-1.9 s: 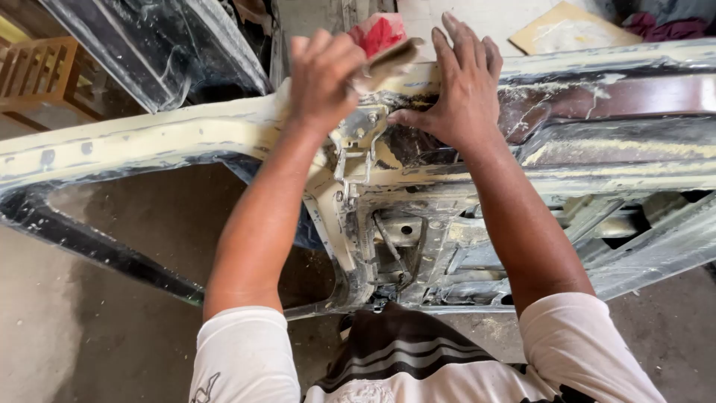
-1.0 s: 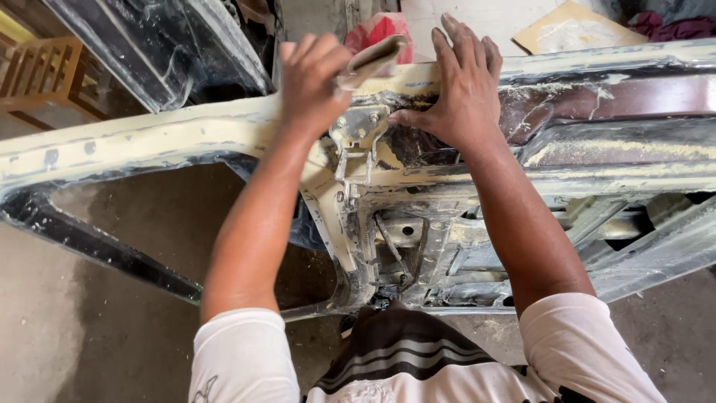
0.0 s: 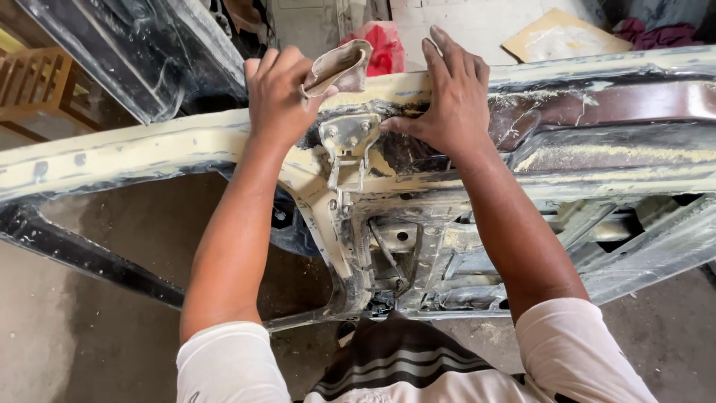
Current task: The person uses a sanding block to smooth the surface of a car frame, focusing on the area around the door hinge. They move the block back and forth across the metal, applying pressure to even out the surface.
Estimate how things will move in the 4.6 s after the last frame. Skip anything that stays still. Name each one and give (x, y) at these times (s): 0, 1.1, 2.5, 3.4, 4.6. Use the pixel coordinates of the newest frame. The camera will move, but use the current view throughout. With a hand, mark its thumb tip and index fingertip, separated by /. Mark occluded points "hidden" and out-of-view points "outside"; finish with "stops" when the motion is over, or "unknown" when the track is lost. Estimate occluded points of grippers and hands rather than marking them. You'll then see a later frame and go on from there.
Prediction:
folded maroon sandpaper: (338, 68) (358, 66) (324, 30) (314, 68) (332, 63)
left hand: (340, 89)/(326, 75) (354, 82)/(331, 76) (347, 56)/(324, 32) (253, 95)/(195, 77) (254, 100)/(236, 109)
right hand: (386, 136)/(432, 41) (390, 136)/(436, 40) (390, 111)/(429, 18) (321, 81)/(335, 67) (335, 77)/(344, 62)

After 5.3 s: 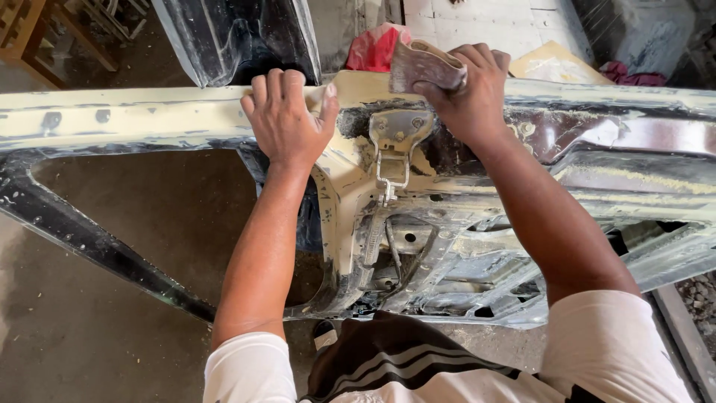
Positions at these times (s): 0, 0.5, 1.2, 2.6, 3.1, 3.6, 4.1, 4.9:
folded maroon sandpaper: (425, 67) (416, 68) (405, 69) (408, 75) (365, 66) (383, 67) (428, 75) (422, 72)
left hand: (330, 86)/(302, 86) (341, 94)/(306, 96) (341, 101)/(307, 96) (343, 108)/(309, 101) stops
right hand: (420, 90)/(438, 69) (414, 85)/(430, 64) (400, 91)/(418, 71) (406, 92)/(413, 66) (375, 84)/(386, 63) (389, 89)/(400, 63) (417, 97)/(427, 62) (415, 94)/(430, 64)

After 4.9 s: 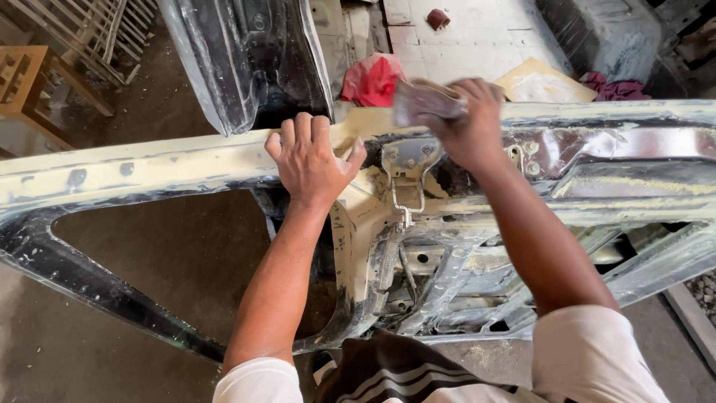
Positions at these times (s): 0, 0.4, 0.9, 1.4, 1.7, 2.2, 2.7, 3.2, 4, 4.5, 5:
folded maroon sandpaper: (427, 103) (423, 101) (441, 100) (429, 101) (441, 98) (443, 102) (409, 97) (373, 90) (395, 102) (371, 101) (379, 103)
right hand: (421, 123)/(434, 95) (424, 121)/(440, 102) (430, 126)/(439, 94) (421, 116)/(432, 97) (423, 121)/(441, 99) (430, 122)/(444, 98) (408, 112)/(422, 98) (385, 108)/(400, 87) (401, 112)/(417, 98) (379, 111)/(397, 101) (379, 122)/(395, 101)

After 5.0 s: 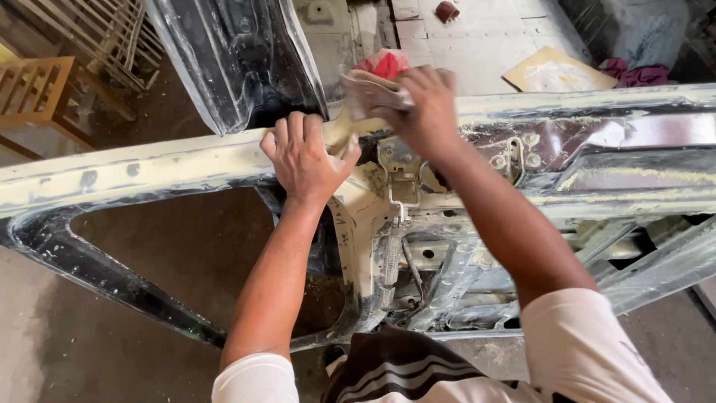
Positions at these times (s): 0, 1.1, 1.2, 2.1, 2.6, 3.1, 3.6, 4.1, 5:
folded maroon sandpaper: (375, 94) (418, 92) (401, 92) (416, 117) (429, 132) (400, 118) (416, 116) (438, 122) (403, 115)
left hand: (353, 135)/(319, 129) (415, 104)/(409, 90) (399, 98)/(390, 94) (402, 107)/(396, 109) (408, 109)/(412, 106) (386, 112)/(390, 103) (401, 107)/(402, 104) (409, 101)/(410, 101) (398, 93)/(393, 97)
right hand: (376, 113)/(391, 90) (425, 106)/(439, 87) (431, 108)/(447, 71) (439, 129)/(460, 83) (440, 130)/(460, 86) (438, 133)/(463, 83) (441, 134)/(460, 87) (442, 135)/(461, 87) (433, 138)/(461, 86)

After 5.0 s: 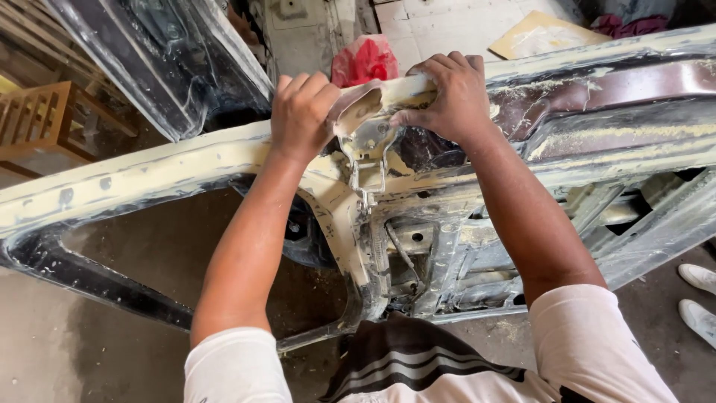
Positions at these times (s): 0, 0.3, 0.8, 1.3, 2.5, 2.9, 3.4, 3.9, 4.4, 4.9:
folded maroon sandpaper: (356, 109) (360, 97) (392, 84) (372, 76) (360, 92) (385, 85) (393, 78) (359, 90) (412, 79) (371, 74)
left hand: (347, 87)/(342, 92) (354, 86)/(343, 95) (361, 70)/(362, 81) (349, 68)/(349, 76) (345, 84)/(344, 87) (362, 71)/(361, 80) (351, 73)/(357, 81) (338, 84)/(342, 81) (379, 66)/(377, 72) (356, 75)/(349, 82)
right hand: (393, 129)/(416, 72) (394, 128)/(417, 73) (392, 126)/(419, 73) (396, 128)/(420, 72) (394, 129)/(417, 77) (394, 127)/(418, 76) (396, 127)/(423, 43) (389, 130)/(415, 44) (394, 132)/(424, 41) (394, 130)/(431, 30)

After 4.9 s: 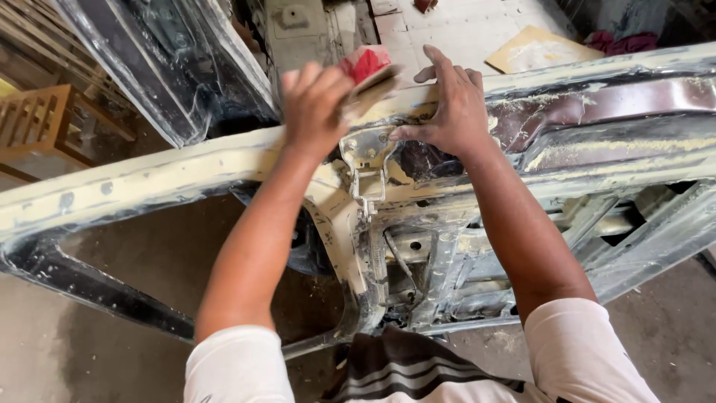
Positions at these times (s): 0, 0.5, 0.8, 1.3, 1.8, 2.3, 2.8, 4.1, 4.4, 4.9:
folded maroon sandpaper: (370, 92) (389, 84) (366, 91) (411, 79) (362, 75) (389, 54) (404, 86) (361, 115) (366, 107) (360, 110)
left hand: (356, 93)/(349, 99) (369, 84)/(363, 92) (363, 90)/(350, 94) (387, 86)/(377, 82) (363, 105)/(347, 92) (387, 94)/(369, 73) (379, 83)/(372, 88) (359, 103)/(342, 107) (344, 103)/(345, 105) (348, 98)/(339, 104)

